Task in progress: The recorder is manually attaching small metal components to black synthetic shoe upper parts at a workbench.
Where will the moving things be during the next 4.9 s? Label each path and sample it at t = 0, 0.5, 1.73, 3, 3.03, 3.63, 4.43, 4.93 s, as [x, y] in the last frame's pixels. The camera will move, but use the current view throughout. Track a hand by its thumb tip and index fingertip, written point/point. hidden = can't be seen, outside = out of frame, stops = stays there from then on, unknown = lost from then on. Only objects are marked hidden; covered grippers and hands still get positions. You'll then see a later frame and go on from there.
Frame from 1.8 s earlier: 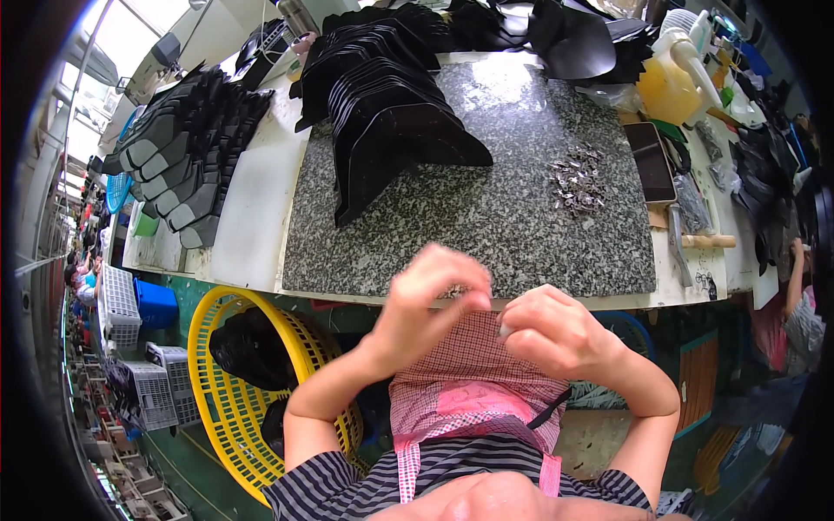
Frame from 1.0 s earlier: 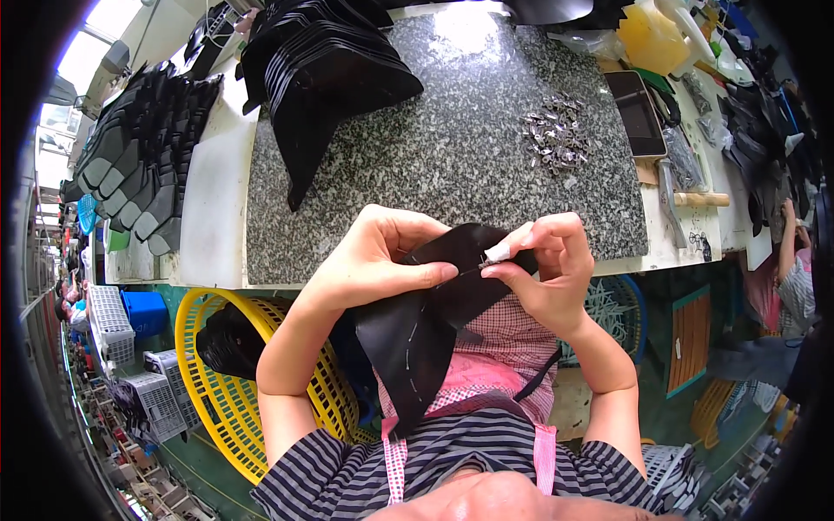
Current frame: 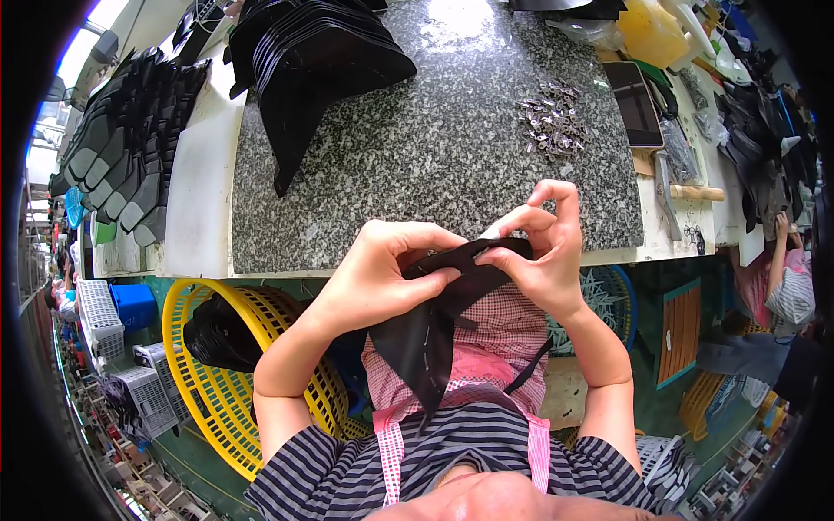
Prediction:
black shoe upper piece: [430, 310] [438, 347] [324, 255] [75, 213] [78, 212] [122, 204] [168, 198] [180, 181]
left hand: [456, 283]/[470, 254] [455, 286]/[470, 275] [301, 244]/[300, 229] [45, 194]/[44, 198] unknown
right hand: [482, 251]/[534, 206] [492, 267]/[528, 291] [461, 259]/[509, 233] [517, 196]/[533, 206] [516, 198]/[532, 208] [511, 202]/[527, 212] [513, 212]/[528, 222] [592, 136]/[594, 134]

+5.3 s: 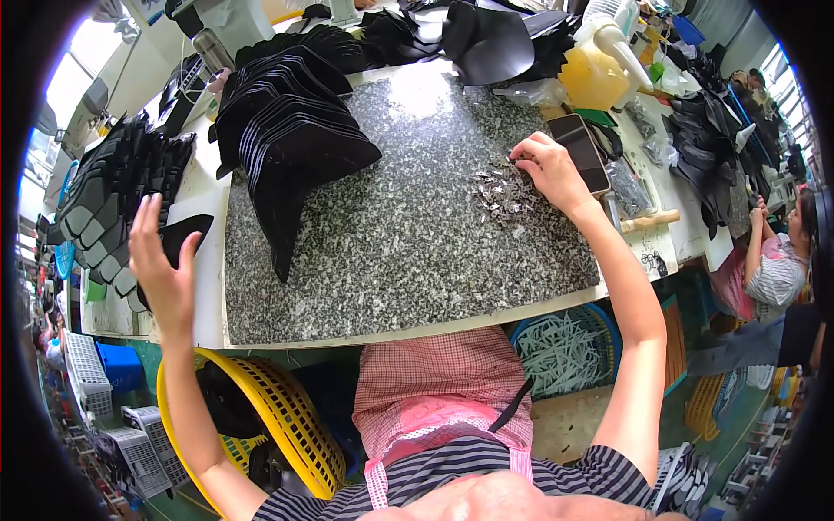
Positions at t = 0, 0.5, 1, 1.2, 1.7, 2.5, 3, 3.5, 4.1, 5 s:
black shoe upper piece: [302, 164] [302, 164] [302, 164] [302, 164] [302, 164] [302, 164] [310, 168] [388, 345] [393, 347] [408, 394]
small metal ornament: hidden [473, 257] [473, 315] [472, 329] [475, 366] [475, 324] [468, 310] [438, 296] hidden hidden
left hand: [191, 233]/[156, 195] [448, 270]/[442, 251] [462, 320]/[464, 318] [461, 333]/[463, 330] [463, 366]/[465, 357] [411, 263]/[403, 243] [306, 167]/[293, 154] [407, 304]/[413, 281] [415, 319]/[430, 298] [412, 336]/[431, 329]
right hand: [521, 161]/[517, 154] [486, 246]/[485, 230] [471, 321]/[486, 284] [474, 328]/[491, 306] [469, 357]/[499, 359] [466, 326]/[500, 323] [471, 310]/[487, 303] [447, 296]/[481, 281] [445, 304]/[480, 271] [450, 318]/[466, 318]

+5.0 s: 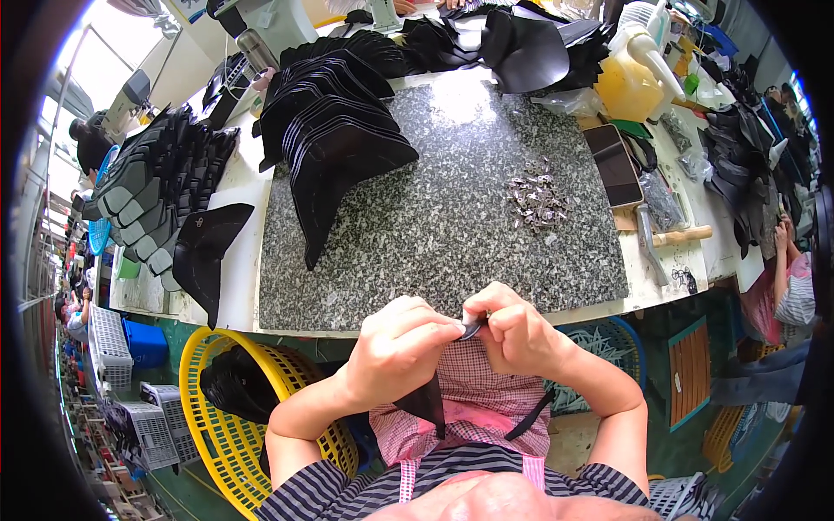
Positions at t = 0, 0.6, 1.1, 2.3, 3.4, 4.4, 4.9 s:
black shoe upper piece: [427, 388] [428, 391] [293, 305] [207, 242] stops
small metal ornament: hidden hidden hidden [537, 190] [452, 187] [447, 224] [460, 202]
left hand: [439, 334]/[458, 328] [447, 341]/[464, 332] [289, 298]/[279, 285] [484, 243]/[487, 221] [446, 183]/[453, 186] [444, 221]/[452, 221] [404, 170]/[393, 150]
right hand: [478, 320]/[493, 319] [483, 324]/[513, 307] [478, 310]/[519, 286] [540, 193]/[542, 190] [461, 187]/[469, 169] [459, 227]/[463, 225] [470, 204]/[482, 203]

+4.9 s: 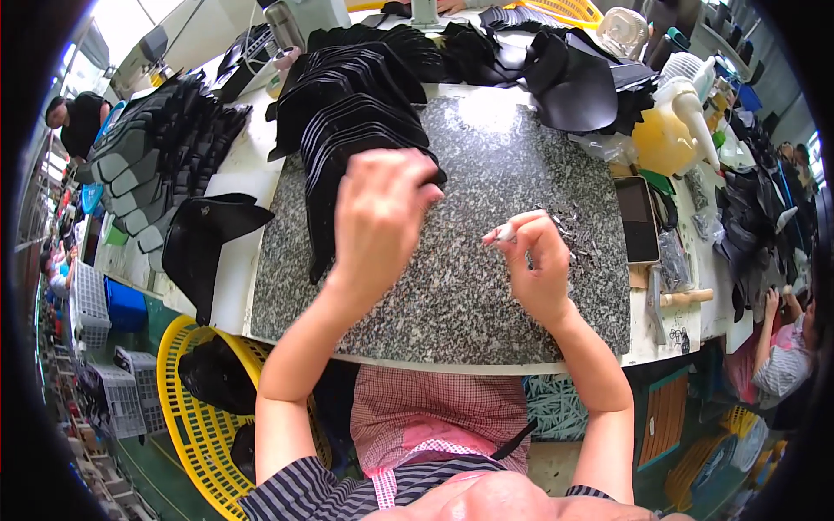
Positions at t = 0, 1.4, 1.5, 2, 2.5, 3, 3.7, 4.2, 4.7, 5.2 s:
black shoe upper piece: [341, 180] [429, 373] [431, 378] [489, 346] [469, 355] [467, 359] [215, 230] [210, 236] stops
small metal ornament: [487, 240] [492, 339] hidden hidden hidden hidden hidden hidden hidden hidden
small metal ornament: hidden hidden hidden hidden hidden hidden hidden hidden [530, 310] [498, 341]
left hand: [435, 196]/[427, 173] [469, 349]/[483, 333] [467, 353]/[484, 337] [464, 382]/[494, 368] [458, 409]/[491, 385] [435, 396]/[462, 377] [210, 223]/[194, 191] [502, 306]/[510, 280] [524, 315]/[524, 303] [487, 348]/[490, 338]
right hand: [497, 243]/[512, 246] [494, 334]/[543, 321] [496, 331]/[548, 318] [512, 357]/[553, 374] [503, 374]/[524, 382] [507, 363]/[544, 372] [562, 301]/[555, 285] [556, 287]/[567, 253] [542, 309]/[538, 294] [507, 342]/[507, 331]

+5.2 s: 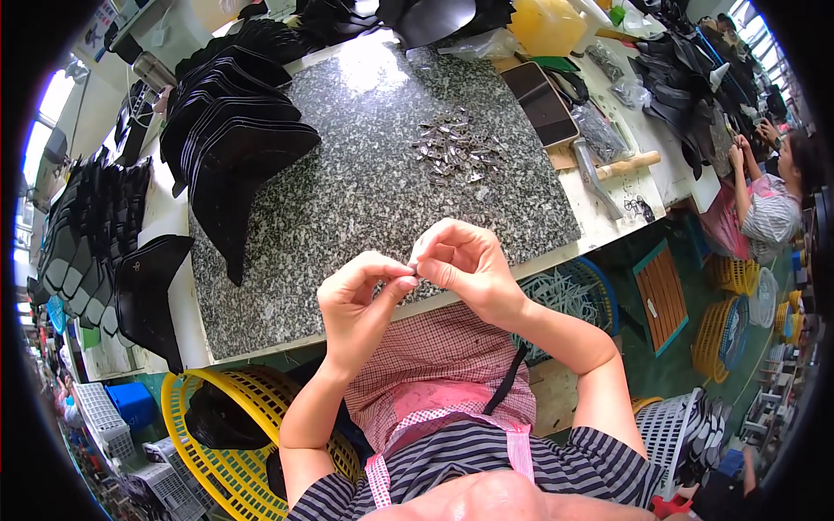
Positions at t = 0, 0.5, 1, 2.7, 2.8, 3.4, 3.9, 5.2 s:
black shoe upper piece: [235, 169] [235, 169] [235, 169] [362, 330] [365, 329] [381, 327] [405, 352] [143, 280]
small metal ornament: [414, 271] [414, 331] [415, 327] [413, 270] [415, 269] hidden hidden hidden
left hand: [411, 282]/[407, 272] [408, 329]/[405, 324] [418, 328]/[414, 313] [382, 283]/[392, 258] [383, 283]/[394, 258] [389, 297]/[398, 277] [381, 318]/[411, 299] [132, 272]/[127, 249]
right hand: [422, 269]/[418, 257] [434, 324]/[443, 327] [447, 330]/[471, 328] [420, 266]/[465, 230] [422, 265]/[467, 228] [415, 276]/[465, 252] [423, 295]/[446, 292] [432, 232]/[433, 217]

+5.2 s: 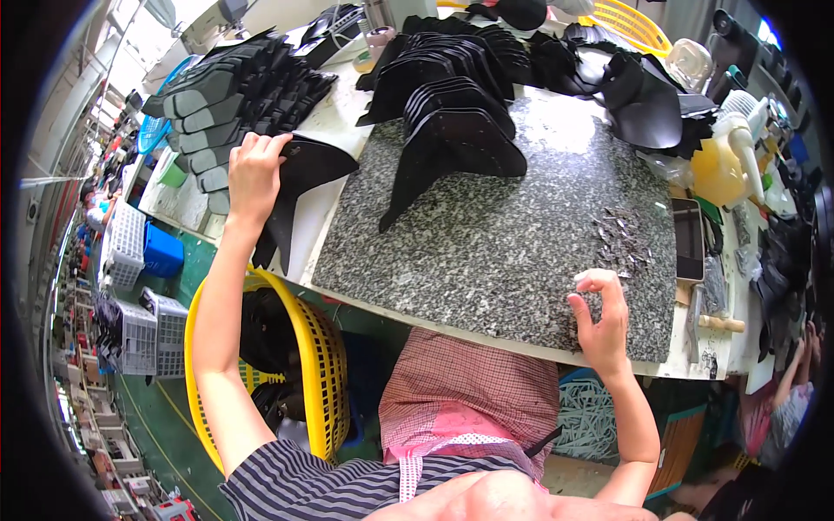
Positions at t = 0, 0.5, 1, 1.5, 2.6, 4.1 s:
black shoe upper piece: [443, 146] [462, 141] [462, 147] [462, 147] [462, 147] [512, 303]
small metal ornament: hidden hidden [621, 233] [596, 237] [602, 267] [553, 296]
left hand: [279, 158]/[289, 136] [416, 189]/[440, 165] [601, 244]/[604, 223] [594, 238]/[597, 233] [601, 266]/[607, 263] [536, 288]/[542, 280]
right hand: [574, 298]/[583, 287] [636, 253]/[633, 246] [623, 236]/[626, 231] [600, 243]/[605, 227] [604, 274]/[614, 284] [555, 296]/[604, 290]

